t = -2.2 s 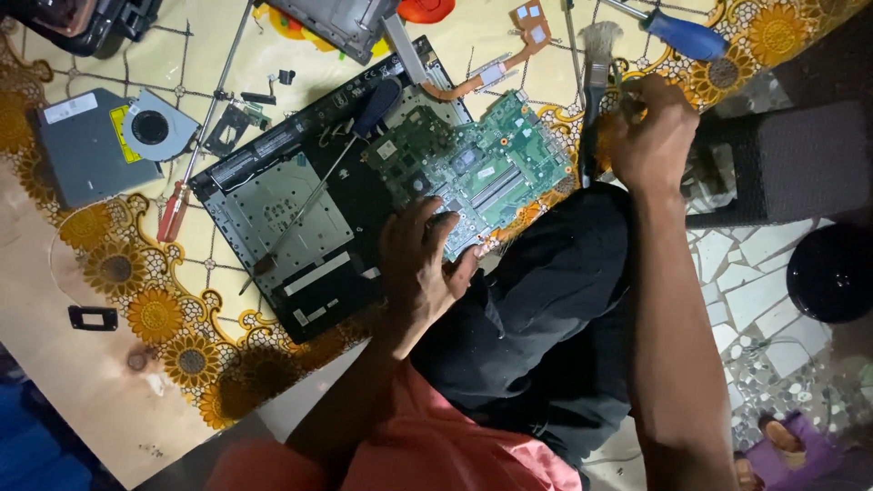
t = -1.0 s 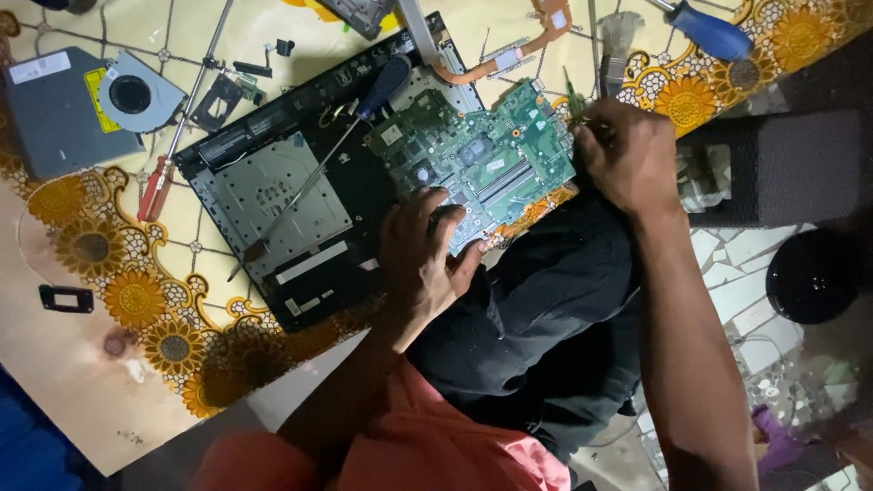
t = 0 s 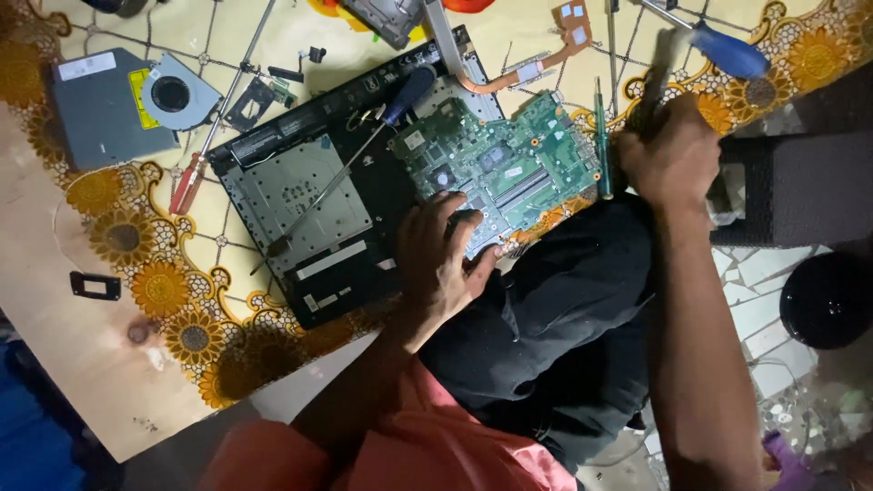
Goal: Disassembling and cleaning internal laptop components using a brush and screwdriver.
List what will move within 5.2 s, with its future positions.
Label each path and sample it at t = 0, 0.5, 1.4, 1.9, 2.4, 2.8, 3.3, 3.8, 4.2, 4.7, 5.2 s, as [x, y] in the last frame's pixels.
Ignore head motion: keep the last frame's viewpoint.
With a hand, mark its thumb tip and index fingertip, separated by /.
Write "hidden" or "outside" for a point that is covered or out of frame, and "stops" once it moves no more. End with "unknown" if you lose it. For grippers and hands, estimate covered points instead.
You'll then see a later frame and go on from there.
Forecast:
black-handled paintbrush: [653, 93] [561, 186] [554, 183] [558, 180] [555, 177] [522, 160] [606, 199] [614, 216] [617, 213] [632, 213] [615, 196]
left hand: [497, 247]/[477, 217] [494, 247]/[478, 210] [498, 164]/[501, 165] [502, 145]/[510, 142] [508, 150]/[505, 152] [486, 174]/[486, 141] [481, 180]/[478, 142] stops
right hand: [622, 140]/[661, 127] [585, 205]/[587, 197] [573, 199]/[583, 194] [569, 192]/[582, 194] [549, 194]/[546, 161] [526, 176]/[526, 159] [496, 162]/[498, 147] [501, 212]/[503, 179] [515, 195]/[523, 155] [538, 143]/[544, 137] [517, 152]/[519, 139]

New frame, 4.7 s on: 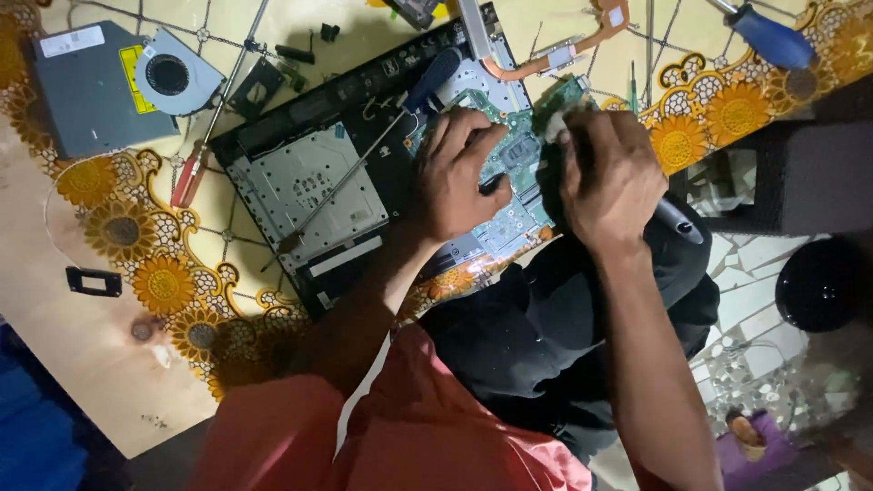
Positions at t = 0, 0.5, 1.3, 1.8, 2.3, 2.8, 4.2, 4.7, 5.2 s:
black-handled paintbrush: [666, 211] [646, 192] [637, 207] [656, 198] [658, 199] [655, 194] [644, 204] [640, 199] [633, 205]
left hand: [500, 174]/[507, 131] [502, 173]/[507, 129] [504, 175]/[505, 132] [507, 177]/[505, 133] [508, 173]/[505, 131] [511, 173]/[505, 126] [497, 172]/[505, 130] [498, 171]/[508, 130] [485, 157]/[507, 132]
right hand: [568, 134]/[575, 127] [542, 143]/[546, 129] [541, 158]/[556, 127] [563, 162]/[568, 128] [569, 129]/[573, 121] [548, 166]/[551, 132] [538, 167]/[547, 140] [534, 172]/[541, 145] [510, 191]/[528, 167]

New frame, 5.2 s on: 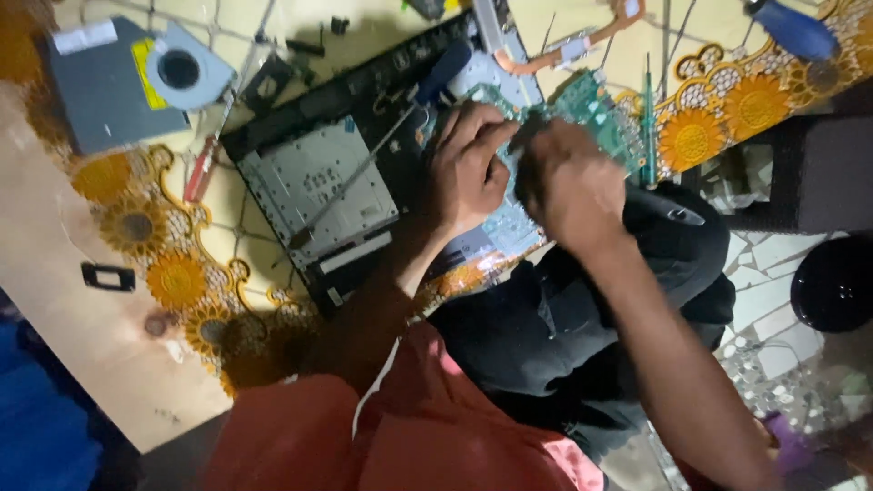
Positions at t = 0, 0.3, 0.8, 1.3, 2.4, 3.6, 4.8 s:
black-handled paintbrush: [647, 200] [665, 195] [698, 191] [707, 264] [736, 314] [705, 314] hidden
left hand: [495, 152]/[518, 126] [496, 155]/[519, 123] [495, 157]/[515, 125] [527, 150]/[504, 126] [518, 160]/[523, 164] [509, 165]/[510, 169] [513, 160]/[492, 168]
right hand: [520, 187]/[539, 162] [539, 152]/[554, 124] [609, 100]/[588, 96] [683, 225]/[680, 215] [721, 260]/[723, 242] [704, 304]/[715, 300] [756, 162]/[760, 158]

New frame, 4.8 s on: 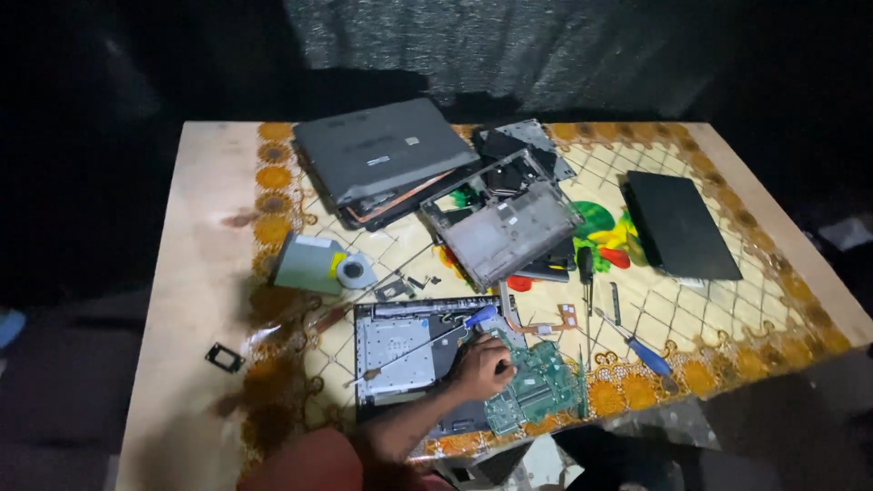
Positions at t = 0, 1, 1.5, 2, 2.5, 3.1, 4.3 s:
black-handled paintbrush: hidden outside outside [592, 451] [565, 436] [588, 425] [646, 480]
black square plate with cutout: [391, 291] [391, 291] [447, 331] [508, 377] [519, 366] hidden [517, 359]
left hand: [513, 366]/[501, 367] [396, 293]/[393, 278] [396, 275]/[396, 276] [507, 376]/[516, 364] [516, 369]/[519, 365] [513, 370]/[504, 375] [508, 366]/[513, 353]
right hand: [648, 434]/[651, 435] outside [641, 490]/outside [583, 438]/[588, 433] [538, 393]/[548, 390] [533, 400]/[545, 383] [642, 465]/[646, 469]

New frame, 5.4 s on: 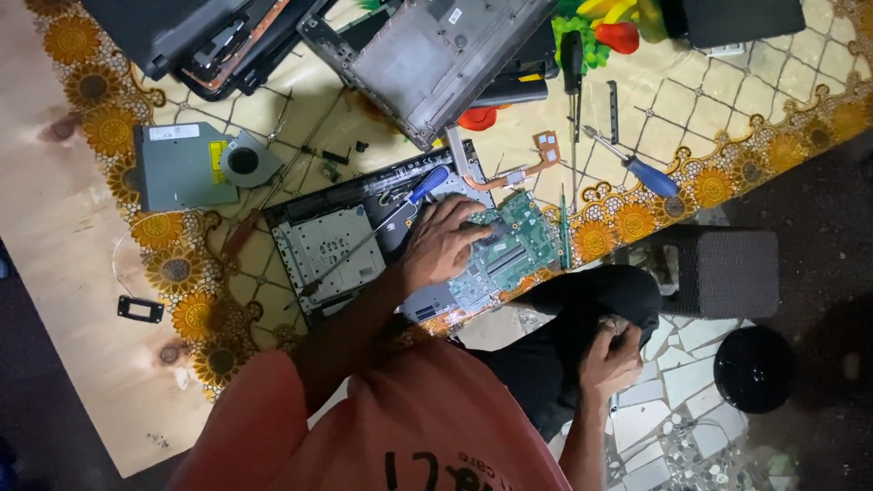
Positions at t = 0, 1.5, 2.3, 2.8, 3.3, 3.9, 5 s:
black-handled paintbrush: [614, 341] [615, 343] [614, 343] [614, 342] [614, 343] [616, 343] [640, 420]
left hand: [461, 248]/[492, 229] [472, 241]/[483, 229] [470, 236]/[480, 229] [469, 236]/[482, 228] [475, 230]/[491, 224] [477, 237]/[488, 227] [478, 240]/[496, 236]
right hand: [613, 327]/[618, 325] [615, 327]/[615, 335] [617, 327]/[615, 332] [615, 327]/[614, 331] [616, 329]/[616, 333] [616, 328]/[616, 334] [645, 415]/[638, 414]

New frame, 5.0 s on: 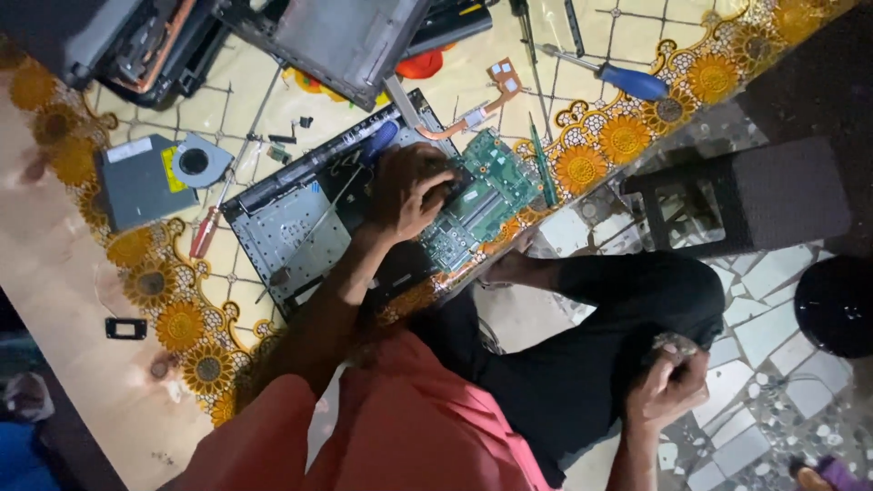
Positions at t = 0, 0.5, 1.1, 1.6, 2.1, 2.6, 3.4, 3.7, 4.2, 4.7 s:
black-handled paintbrush: [674, 357] [697, 412] [693, 398] [678, 368] [678, 363] [527, 221] [539, 221] [538, 213] [542, 205] [543, 202]
left hand: [439, 188]/[454, 176] [446, 187]/[460, 176] [443, 188]/[456, 174] [447, 189]/[453, 167] [426, 188]/[448, 149] [437, 189]/[449, 155] [443, 186]/[454, 165] stops
right hand: [677, 350]/[670, 352] [706, 404]/[694, 408] [701, 392]/[690, 397] [676, 360]/[675, 375] [670, 351]/[674, 368] [465, 214]/[465, 203] [479, 223]/[462, 189] [480, 214]/[475, 179] [468, 200]/[469, 175] [482, 180]/[484, 170]

